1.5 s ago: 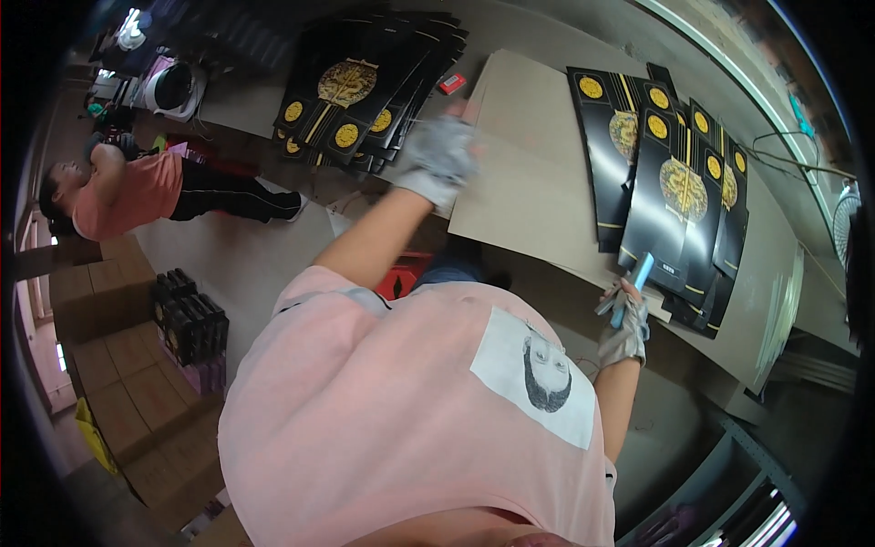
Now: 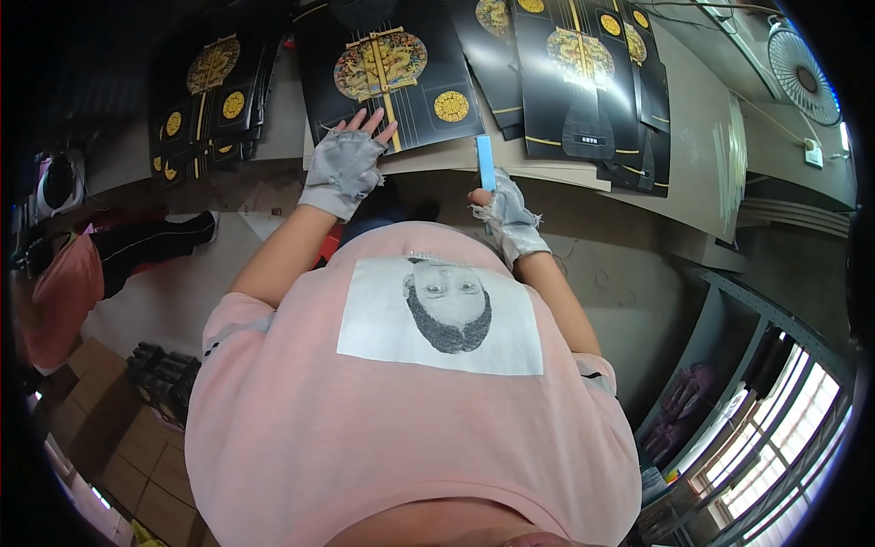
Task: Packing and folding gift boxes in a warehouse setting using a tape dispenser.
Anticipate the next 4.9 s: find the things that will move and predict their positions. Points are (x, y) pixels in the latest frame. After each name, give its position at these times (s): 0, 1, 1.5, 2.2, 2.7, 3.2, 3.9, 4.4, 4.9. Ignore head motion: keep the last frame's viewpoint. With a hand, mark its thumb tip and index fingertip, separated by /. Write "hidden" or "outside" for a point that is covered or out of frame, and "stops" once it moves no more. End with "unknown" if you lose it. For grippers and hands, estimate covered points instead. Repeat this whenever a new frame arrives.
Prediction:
light blue stapler: (485, 167) (492, 145) (416, 161) (495, 209) (586, 208) (518, 184) (568, 191) (511, 163) (564, 158)
black and gold gift box sheet: (381, 66) (398, 60) (401, 62) (412, 92) (522, 37) (570, 64) (583, 71) (593, 79) (618, 95)
left hand: (372, 160)/(395, 125) (352, 139)/(321, 117) (371, 141)/(371, 129) (276, 43)/(294, 52) (403, 63)/(406, 63) (500, 140)/(495, 144) (451, 103)/(454, 98) (493, 125)/(491, 116) (345, 94)/(339, 54)
right hand: (471, 194)/(484, 189) (474, 170)/(477, 163) (412, 192)/(416, 181) (520, 224)/(520, 206) (563, 217)/(563, 205) (493, 192)/(497, 194) (545, 199)/(545, 193) (491, 175)/(494, 175) (543, 162)/(541, 167)

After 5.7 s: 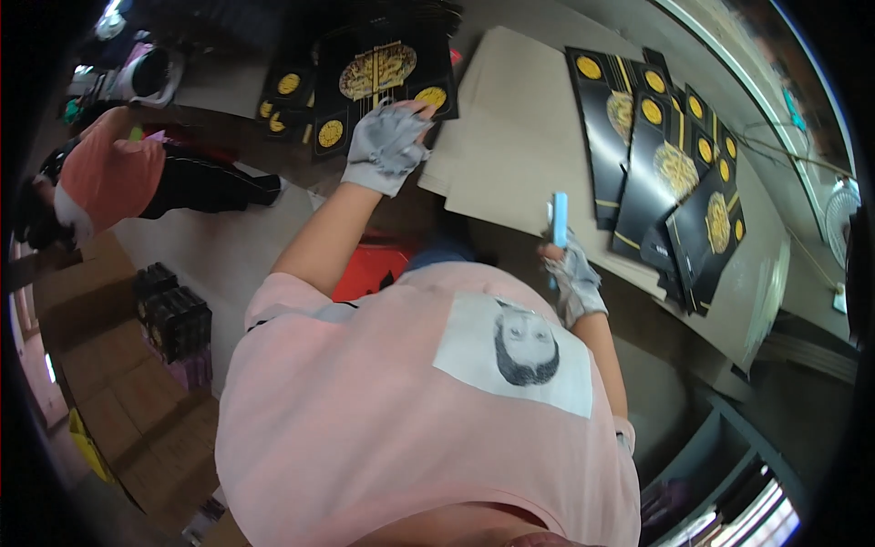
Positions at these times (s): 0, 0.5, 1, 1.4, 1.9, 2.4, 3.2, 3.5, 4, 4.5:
light blue stapler: (558, 228) (550, 225) (539, 215) (563, 211) (521, 209) (542, 242) (600, 284) (641, 289) (585, 267) (582, 255)
black and gold gift box sheet: (377, 72) (487, 112) (486, 115) (497, 109) (532, 111) (527, 133) (542, 168) (557, 147) (602, 135) (606, 139)
left hand: (421, 133)/(430, 114) (521, 199)/(532, 193) (430, 156)/(402, 127) (424, 162)/(429, 153) (490, 176)/(493, 172) (428, 120)/(427, 117) (473, 103)/(450, 96) (449, 100)/(456, 101) (544, 191)/(543, 197) (555, 201)/(552, 205)
right hand: (542, 249)/(546, 238) (533, 248)/(543, 248) (530, 237)/(532, 232) (544, 234)/(550, 226) (505, 235)/(510, 226) (543, 265)/(538, 257) (592, 312)/(603, 297) (621, 303)/(617, 287) (562, 278)/(567, 269) (561, 264)/(568, 265)

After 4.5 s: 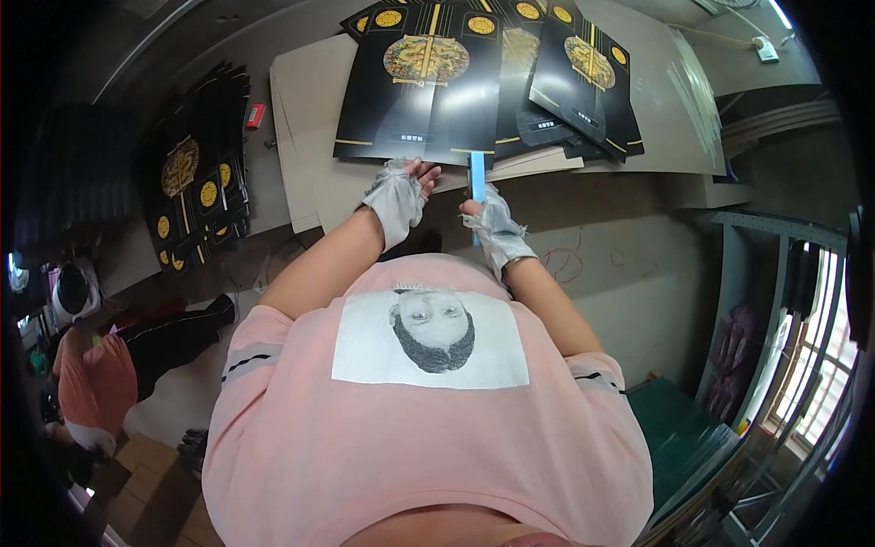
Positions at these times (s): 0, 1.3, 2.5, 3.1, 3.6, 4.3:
light blue stapler: (477, 185) (445, 175) (420, 193) (293, 203) (275, 197) (266, 194)
black and gold gift box sheet: (424, 72) (456, 68) (454, 39) stops
black and gold gift box sheet: (180, 167) (180, 167) (190, 167) (216, 167) (218, 161) (248, 130)
left hand: (416, 158)/(418, 163) (412, 161)/(407, 154) (239, 220)/(213, 193) (235, 231)/(240, 202) (239, 228)/(242, 197) (220, 215)/(221, 202)
right hand: (463, 205)/(471, 202) (436, 200)/(442, 196) (422, 212)/(427, 214) (314, 228)/(318, 219) (291, 224)/(297, 212) (282, 216)/(284, 204)

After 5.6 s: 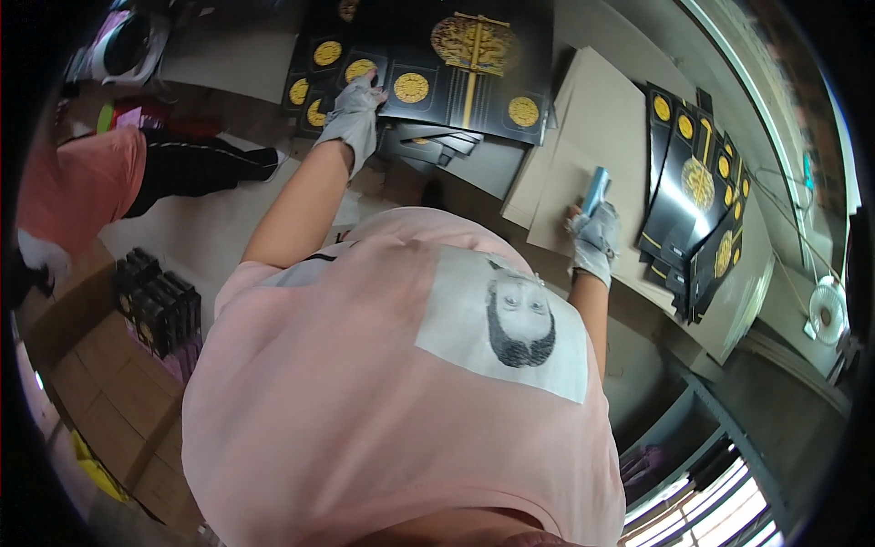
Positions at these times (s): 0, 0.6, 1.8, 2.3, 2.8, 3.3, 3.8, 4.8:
black and gold gift box sheet: (474, 48) (436, 38) (405, 37) (398, 30) (428, 35) (462, 27) (495, 43) (495, 53)
left hand: (382, 96)/(374, 71) (337, 101)/(340, 85) (357, 107)/(362, 109) (367, 104)/(370, 98) (396, 102)/(397, 102) (423, 93)/(428, 95) (405, 81)/(416, 87) (432, 106)/(443, 101)
right hand: (580, 206)/(587, 208) (501, 121)/(500, 126) (466, 118)/(473, 123) (476, 100)/(497, 75) (447, 112)/(426, 95) (456, 100)/(448, 109) (499, 107)/(495, 114) (581, 209)/(592, 213)

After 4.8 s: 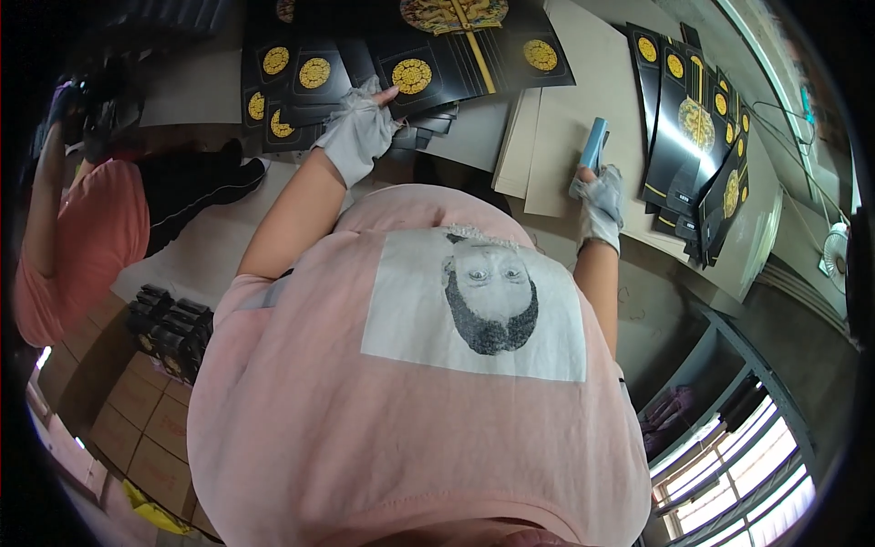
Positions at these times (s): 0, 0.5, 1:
light blue stapler: (592, 152) (496, 135) (462, 120)
left hand: (398, 88)/(410, 80) (405, 74)/(420, 66) (422, 72)/(435, 68)
right hand: (578, 169)/(590, 172) (485, 173)/(481, 145) (459, 149)/(461, 137)

